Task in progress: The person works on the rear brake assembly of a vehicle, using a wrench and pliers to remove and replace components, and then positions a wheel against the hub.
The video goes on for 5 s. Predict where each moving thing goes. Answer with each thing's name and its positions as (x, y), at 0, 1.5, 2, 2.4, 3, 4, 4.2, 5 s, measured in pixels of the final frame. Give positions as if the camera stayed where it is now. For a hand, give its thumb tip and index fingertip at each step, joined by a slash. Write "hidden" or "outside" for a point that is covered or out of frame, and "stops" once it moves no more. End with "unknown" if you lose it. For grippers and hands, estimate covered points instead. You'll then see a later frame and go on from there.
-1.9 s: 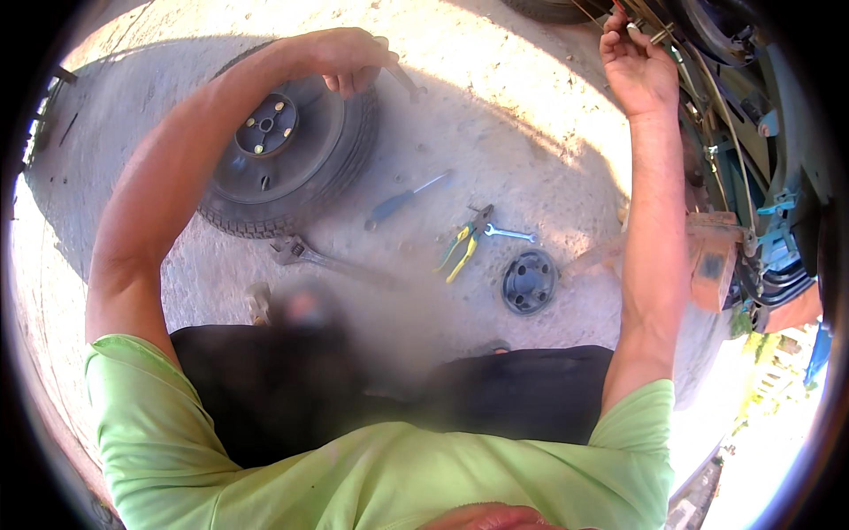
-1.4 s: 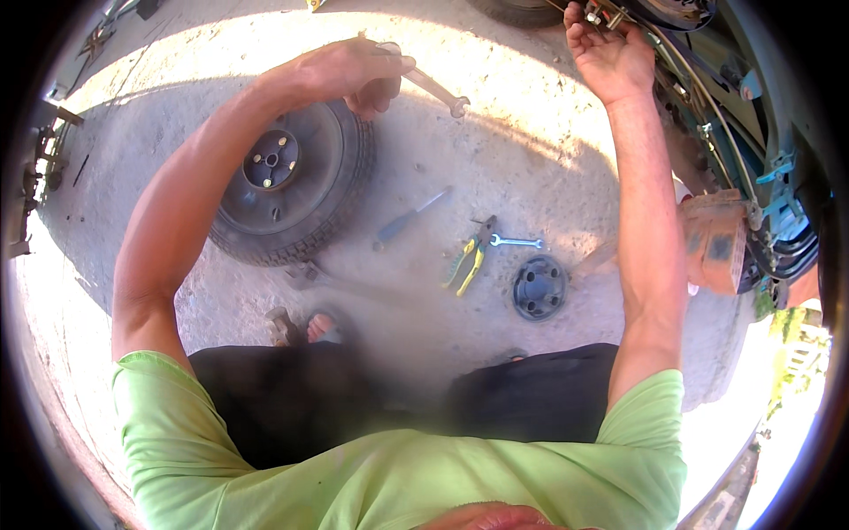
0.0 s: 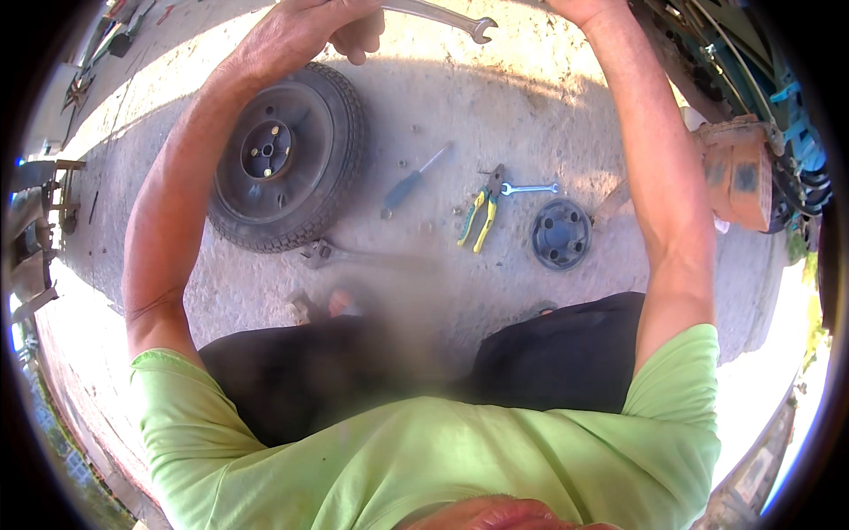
large silver open-end wrench: (418, 9) (602, 20) outside outside (598, 4) outside outside outside
left hand: outside/(370, 28) (413, 2)/(399, 29) (424, 29)/(407, 49) (415, 28)/(399, 47) (423, 25)/(411, 47) outside outside outside
right hand: outside (599, 29)/(595, 20) outside outside (591, 18)/(584, 19) outside outside outside

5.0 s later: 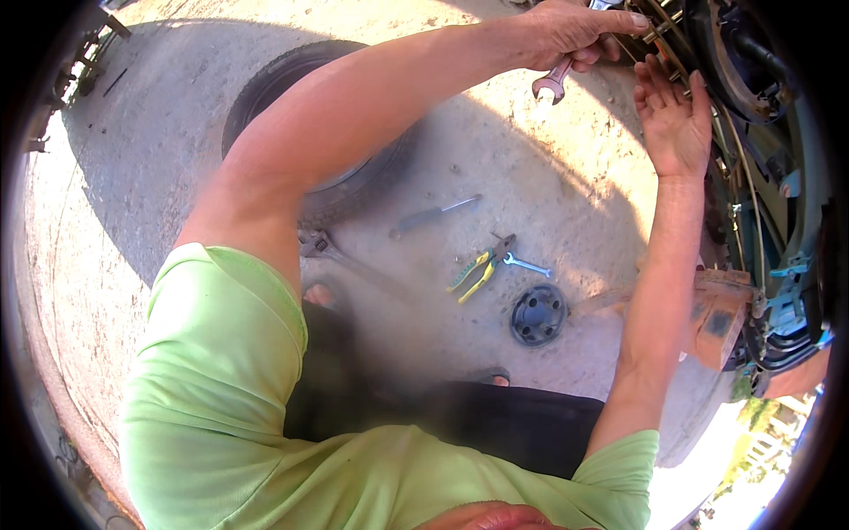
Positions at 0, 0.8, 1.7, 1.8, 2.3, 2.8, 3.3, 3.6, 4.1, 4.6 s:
large silver open-end wrench: (573, 50) (587, 54) (569, 47) (573, 49) (585, 61) (579, 60) (578, 59) (569, 58) (579, 63) (565, 67)
left hand: (643, 18)/(628, 35) (656, 30)/(651, 40) (666, 29)/(667, 30) (664, 29)/(663, 34) (658, 32)/(663, 32) (653, 19)/(653, 36) (647, 21)/(645, 32) (640, 15)/(633, 27) (641, 8)/(639, 14) (633, 19)/(625, 13)
right hand: (697, 75)/(666, 63) (694, 76)/(671, 63) (697, 82)/(685, 64) (696, 83)/(687, 67) (689, 81)/(679, 65) (683, 79)/(678, 68) (680, 77)/(669, 57) (676, 77)/(674, 62) (687, 72)/(674, 52) (680, 78)/(687, 60)

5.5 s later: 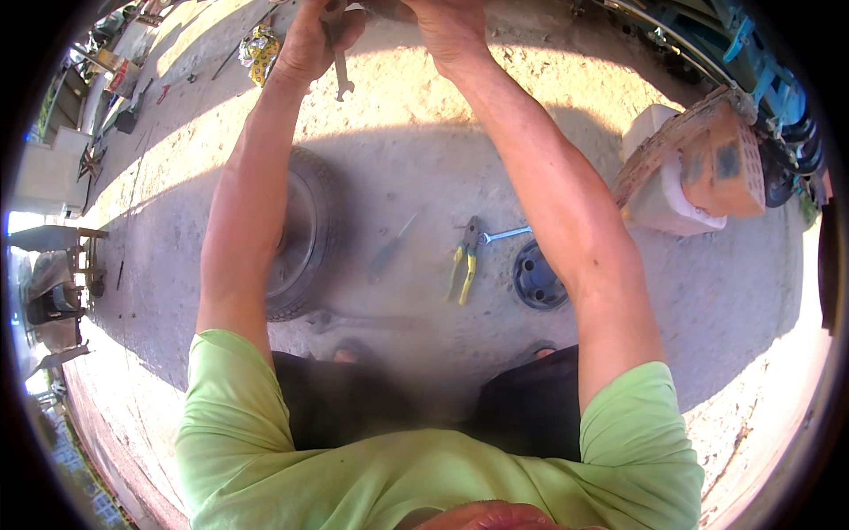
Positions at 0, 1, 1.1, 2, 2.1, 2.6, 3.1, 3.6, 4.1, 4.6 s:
large silver open-end wrench: (338, 53) (350, 70) (355, 73) (563, 22) (561, 23) (513, 36) (496, 72) (500, 85) (506, 91) (459, 61)
left hand: outside/(337, 5) outside/(373, 10) outside/(373, 11) (371, 99)/(373, 108) (376, 103)/(378, 111) (370, 104)/(370, 113) (357, 37)/(363, 40) outside (366, 9)/(376, 8) outside
right hand: outside outside outside (562, 31)/(555, 36) (558, 29)/(548, 36) (513, 44)/(510, 57) (486, 76)/(492, 86) (488, 87)/(496, 97) (494, 95)/(502, 104) (450, 66)/(464, 81)

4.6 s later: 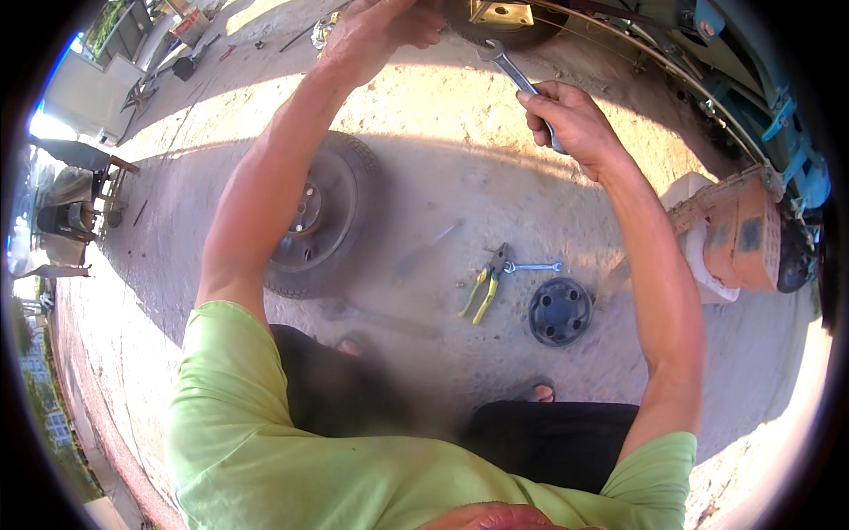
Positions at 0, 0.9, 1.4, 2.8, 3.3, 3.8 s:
large silver open-end wrench: (529, 93) (538, 38) (540, 36) (523, 32) (527, 71) (524, 119)
left hand: outside/(425, 1) outside outside outside outside outside
right hand: (521, 95)/(529, 112) (538, 1)/(529, 2) outside/(534, 1) outside (509, 39)/(508, 48) (493, 111)/(492, 124)

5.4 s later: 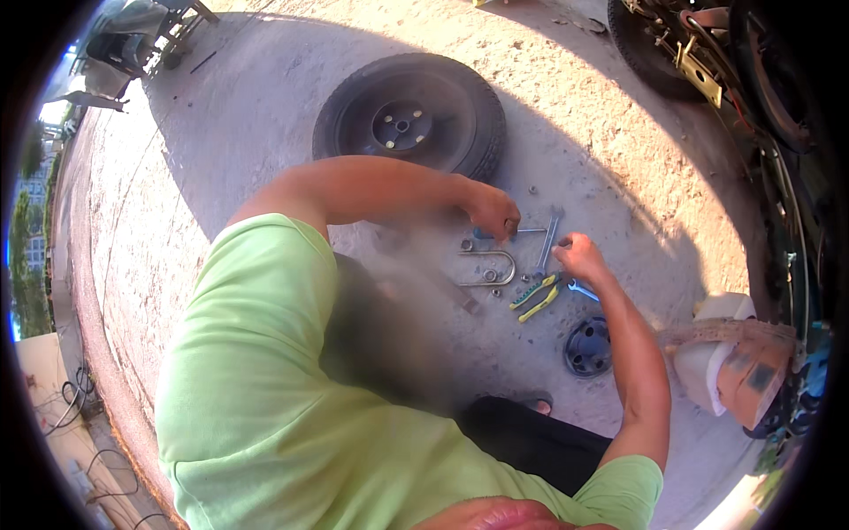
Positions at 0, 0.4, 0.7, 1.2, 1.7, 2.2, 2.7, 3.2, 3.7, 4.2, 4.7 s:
rusty curved leaf spring: (696, 331) (696, 331) (696, 331) (696, 331) (696, 331) (723, 323) (725, 317) (728, 334) (736, 344) (737, 348) (743, 314)
left hand: (503, 244)/(503, 230) (476, 160)/(475, 158) (465, 164)/(464, 164) (443, 155)/(445, 154) (458, 150)/(456, 149) (463, 151)/(460, 150) (454, 151)/(452, 149) stops
right hand: (553, 250)/(561, 243) (593, 208)/(598, 204) (673, 146)/(669, 147) (708, 159)/(704, 162) (783, 336)/(785, 338) (784, 324)/(788, 330) (785, 320)/(788, 332) (785, 327)/(788, 345) (784, 337)/(786, 351) (783, 346)/(780, 358) (767, 302)/(766, 306)

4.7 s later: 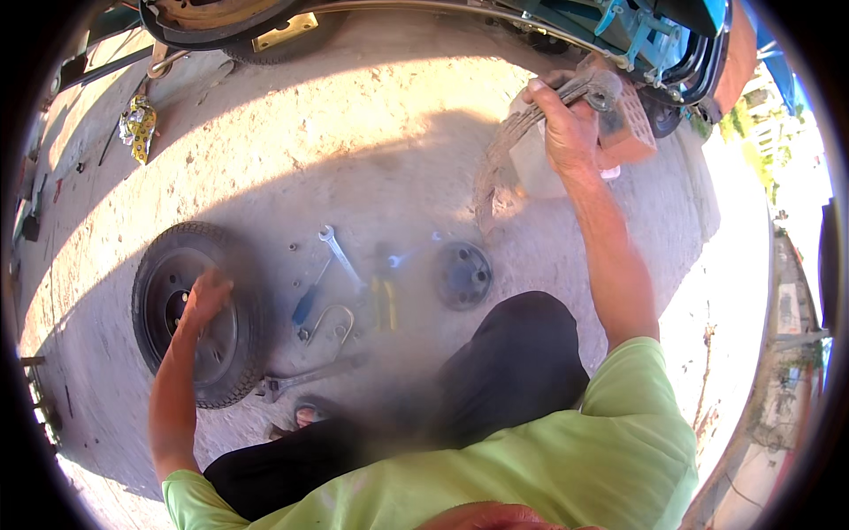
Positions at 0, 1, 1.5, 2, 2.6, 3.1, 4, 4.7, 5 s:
rusty curved leaf spring: (511, 130) (375, 158) (287, 146) (292, 123) (247, 133) (251, 106) (252, 107) (260, 107) (289, 102)
left hand: (227, 285)/(222, 286) (231, 293)/(226, 291) (294, 182)/(292, 153) (289, 115)/(313, 118) (203, 112)/(226, 119) (216, 88)/(233, 106) (224, 95)/(233, 109) (236, 91)/(238, 107) (256, 91)/(260, 106)
right hand: (528, 86)/(534, 87) (316, 133)/(312, 136) (215, 77)/(202, 108) (221, 57)/(205, 87) outside (480, 24)/outside (466, 29)/outside (469, 31)/outside (471, 31)/outside

